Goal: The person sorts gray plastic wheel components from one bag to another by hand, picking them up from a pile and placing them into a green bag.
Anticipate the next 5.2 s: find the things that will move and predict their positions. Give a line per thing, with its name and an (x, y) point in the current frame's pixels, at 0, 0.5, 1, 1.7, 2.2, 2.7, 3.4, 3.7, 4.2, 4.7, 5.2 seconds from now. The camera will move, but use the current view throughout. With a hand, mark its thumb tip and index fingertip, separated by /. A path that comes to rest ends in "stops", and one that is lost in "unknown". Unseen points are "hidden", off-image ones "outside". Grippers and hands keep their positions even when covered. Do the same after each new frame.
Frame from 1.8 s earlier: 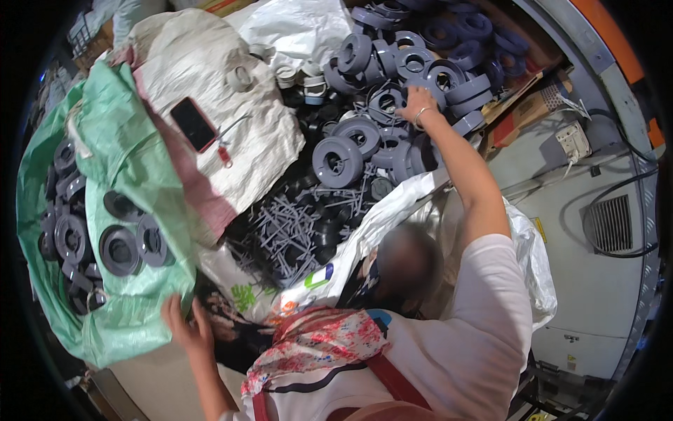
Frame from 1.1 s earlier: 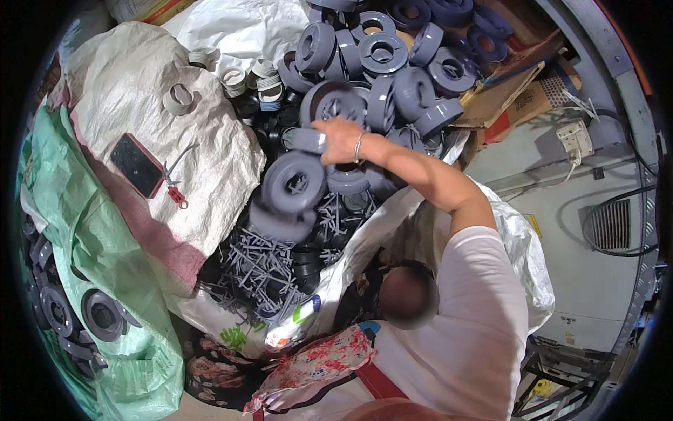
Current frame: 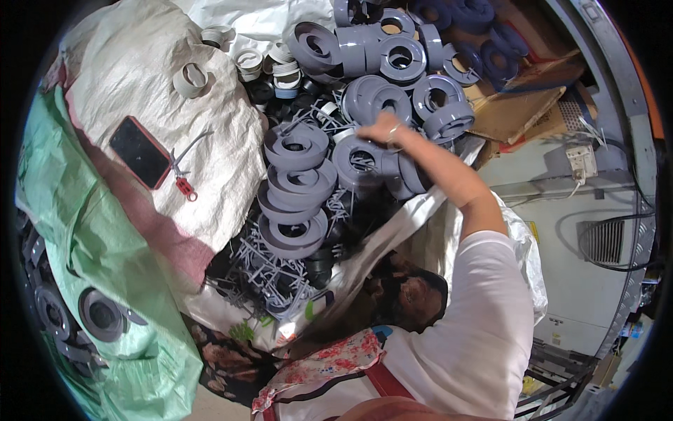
small red cutter: (185, 187) (185, 187) (185, 187) (185, 187) (185, 187) (178, 169) hidden hidden hidden hidden hidden
white woven sack with pink edge: (158, 142) (158, 142) (158, 142) (158, 142) (158, 142) (158, 142) (158, 142) (158, 142) (154, 142) (190, 119) (188, 151)
gray plastic wheel: hidden hidden hidden hidden (308, 257) (195, 230) (195, 252) (207, 257) (184, 235) (184, 250) (192, 249)
left hand: (225, 367)/(222, 367) (204, 281)/(192, 267) (313, 60)/(287, 65) (274, 182)/(239, 139) (289, 303)/(287, 271) (206, 263)/(168, 255) (200, 293)/(177, 269) (211, 300)/(200, 281) (189, 272)/(196, 253) (181, 280)/(182, 271) (200, 278)/(184, 271)
right hand: (357, 134)/(382, 126) (438, 40)/(458, 59) (427, 46)/(431, 57) (373, 124)/(373, 97) (312, 211)/(322, 185) (160, 182)/(170, 146) (72, 73)/(100, 33) (232, 203)/(249, 229) (176, 185)/(168, 176) (175, 114)/(180, 105) (205, 165)/(205, 149)

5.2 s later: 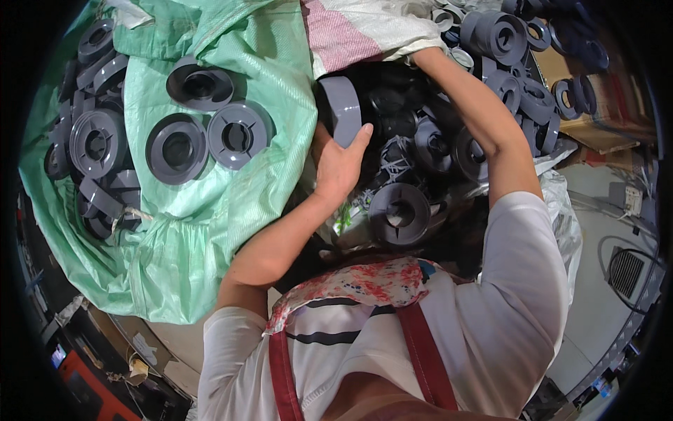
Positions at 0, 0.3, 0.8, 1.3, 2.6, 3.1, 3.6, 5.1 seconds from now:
white woven sack with pink edge: (368, 29) (385, 45) stops
gray plastic wheel: (340, 109) (375, 134) (303, 195) (323, 197) (367, 217) (357, 155) stops
gray plastic wheel: (400, 214) (400, 214) (400, 214) (400, 214) (400, 214) (386, 221) (334, 193) (322, 182)
black plastic ring insert: hidden hidden hidden (366, 159) (378, 213) (360, 166) stops
black plastic ring insert: hidden hidden hidden hidden hidden hidden (389, 130) (320, 188)
left hand: (366, 129)/(335, 122) (395, 171)/(358, 147) (323, 238)/(303, 200) (333, 204)/(320, 194) (373, 237)/(365, 214) (376, 246)/(386, 210) (335, 190)/(333, 180) (378, 209)/(368, 189)
right hand: (382, 48)/(381, 37) (405, 121)/(401, 101) (420, 159)/(428, 144) (365, 170)/(378, 147) (378, 225)/(376, 197) (392, 207)/(404, 199) (385, 148)/(389, 111) (412, 157)/(425, 137)

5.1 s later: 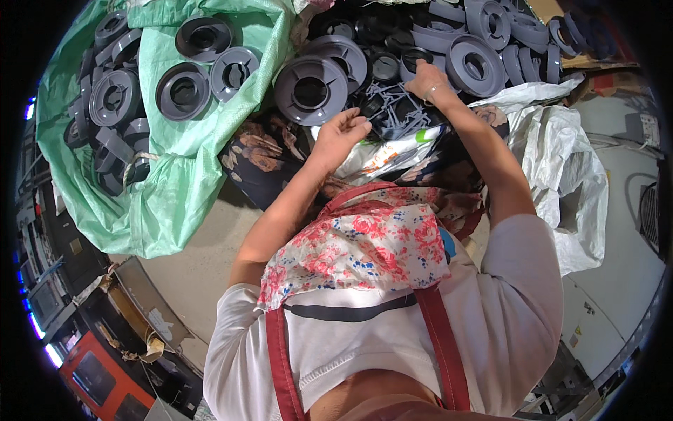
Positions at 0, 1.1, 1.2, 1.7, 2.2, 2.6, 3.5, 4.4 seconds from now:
gray plastic wheel: (475, 65) (371, 121) (371, 128) (359, 98) (382, 117) (381, 120) (381, 120) hidden
gray plastic wheel: hidden hidden hidden hidden (435, 41) (394, 60) (331, 81) (374, 125)
black plastic ring insert: (415, 61) (379, 126) (380, 133) (373, 99) (377, 118) (378, 118) (378, 118) hidden
black plastic ring insert: hidden hidden hidden hidden hidden hidden (351, 59) (378, 128)
left hand: (367, 122)/(360, 110) (335, 104)/(354, 106) (336, 106)/(356, 110) (364, 122)/(353, 104) (373, 122)/(362, 101) (374, 59)/(379, 64) (327, 88)/(325, 78) (349, 114)/(362, 114)
right hand: (407, 86)/(419, 68) (393, 134)/(363, 104) (400, 138)/(363, 120) (378, 87)/(391, 107) (435, 53)/(435, 37) (397, 96)/(409, 59) (356, 79)/(350, 37) (390, 134)/(366, 120)

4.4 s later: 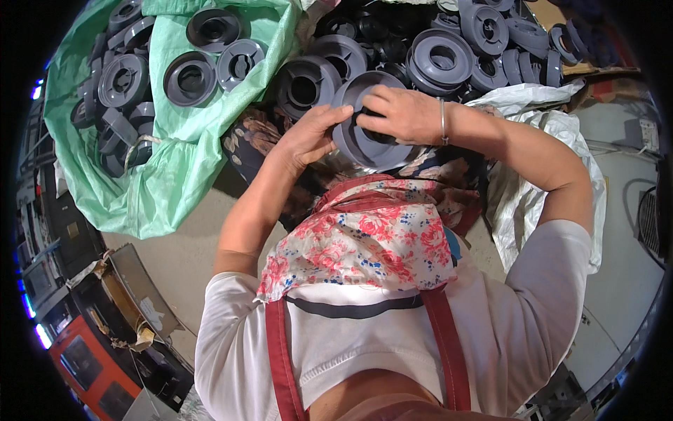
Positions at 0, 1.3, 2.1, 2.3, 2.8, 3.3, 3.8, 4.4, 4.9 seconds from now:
gray plastic wheel: (441, 59) (337, 45) (368, 95) (358, 81) (380, 121) stops
gray plastic wheel: hidden hidden (445, 38) (445, 38) (426, 35) (332, 42) (373, 50) (373, 53) (341, 54)
black plastic ring insert: hidden (425, 54) (377, 94) (370, 80) (376, 107) stops
black plastic ring insert: hidden hidden hidden hidden hidden (385, 48) (383, 53) (384, 61) (339, 58)
left hand: (348, 105)/(361, 108) (334, 34)/(336, 36) (348, 84)/(359, 79) (356, 88)/(356, 76) (371, 104)/(357, 75) (317, 50)/(323, 53) (352, 56)/(363, 53) (374, 90)/(354, 60) (352, 69)/(340, 50)
right hand: (388, 128)/(365, 113) (412, 60)/(425, 48) (384, 109)/(369, 69) (375, 83)/(395, 107) (443, 38)/(443, 22) (389, 52)/(399, 41) (380, 75)/(390, 36) (391, 64)/(397, 88) (464, 61)/(473, 54)

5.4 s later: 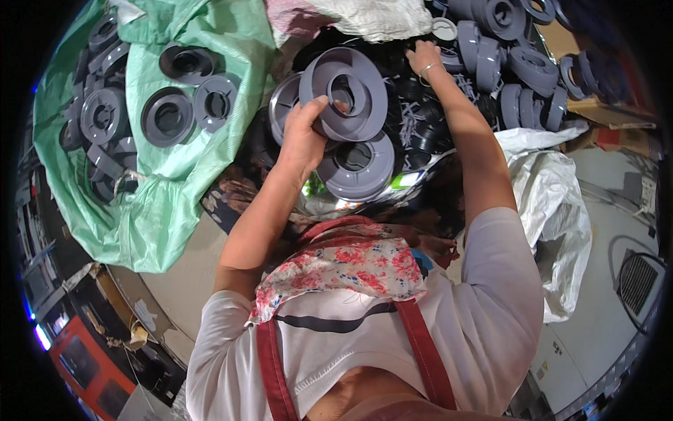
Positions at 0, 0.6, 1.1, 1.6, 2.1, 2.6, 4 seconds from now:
gray plastic wheel: (343, 95) (369, 119) (341, 104) (283, 40) (286, 37) (286, 37) hidden
gray plastic wheel: hidden hidden hidden (465, 46) (405, 114) (380, 104) (333, 38)
gray plastic wheel: hidden hidden hidden hidden (455, 71) (455, 71) (428, 81)
black plastic ring insert: (412, 51) (382, 106) (358, 96) (291, 41) (293, 36) hidden hidden
black plastic ring insert: hidden hidden hidden (434, 47) (416, 100) (396, 103) (333, 36)
left hand: (322, 97)/(334, 93) (351, 122)/(360, 108) (350, 133)/(337, 102) (342, 128)/(329, 89) (401, 81)/(417, 94) (366, 125)/(375, 115) (369, 104)/(351, 72)
right hand: (408, 48)/(415, 42) (382, 137)/(384, 86) (377, 122)/(393, 140) (435, 62)/(437, 39) (415, 130)/(414, 114) (395, 141)/(409, 98) (474, 50)/(443, 59)

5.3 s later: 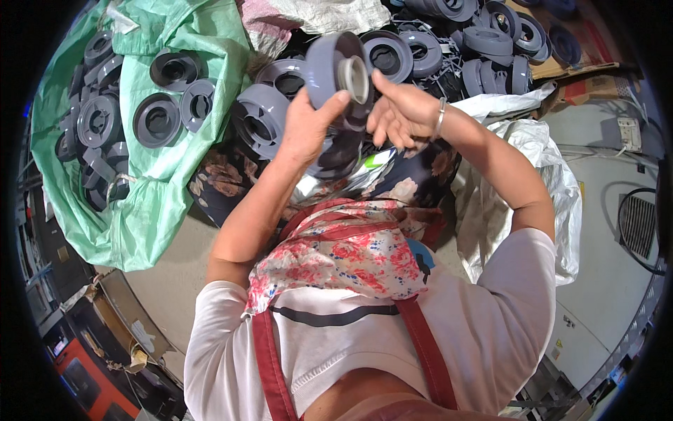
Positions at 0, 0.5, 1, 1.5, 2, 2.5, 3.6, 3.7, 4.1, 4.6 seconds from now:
gray plastic wheel: (340, 79) (374, 103) (377, 105) stops
gray plastic wheel: (421, 54) (422, 56) (384, 77) (333, 72) (343, 108) (316, 107) (301, 78) (302, 78) (333, 5) hidden
gray plastic wheel: (261, 121) (261, 121) (261, 121) (261, 121) (261, 121) (261, 121) (265, 134) (263, 134) (247, 102) hidden
white plastic ring insert: (354, 79) (379, 109) hidden hidden hidden hidden hidden hidden hidden (376, 100)
black plastic ring insert: hidden hidden hidden (393, 59) (354, 108) (332, 107) (303, 73) (304, 72) (332, 14) hidden
left hand: (344, 95)/(340, 84) (380, 153)/(382, 117) (353, 68)/(363, 69) (329, 78)/(334, 74) (320, 104)/(334, 100) (320, 131)/(317, 108) (248, 134)/(262, 129) (251, 133)/(267, 127) (203, 108)/(225, 85) (190, 136)/(195, 121)
right hand: (374, 73)/(376, 129) (428, 77)/(426, 61) (423, 42)/(395, 62) (406, 73)/(408, 69) (366, 129)/(344, 89) (340, 143)/(349, 78) (305, 70)/(303, 76) (307, 69)/(304, 77) (343, 1)/outside (267, 7)/outside

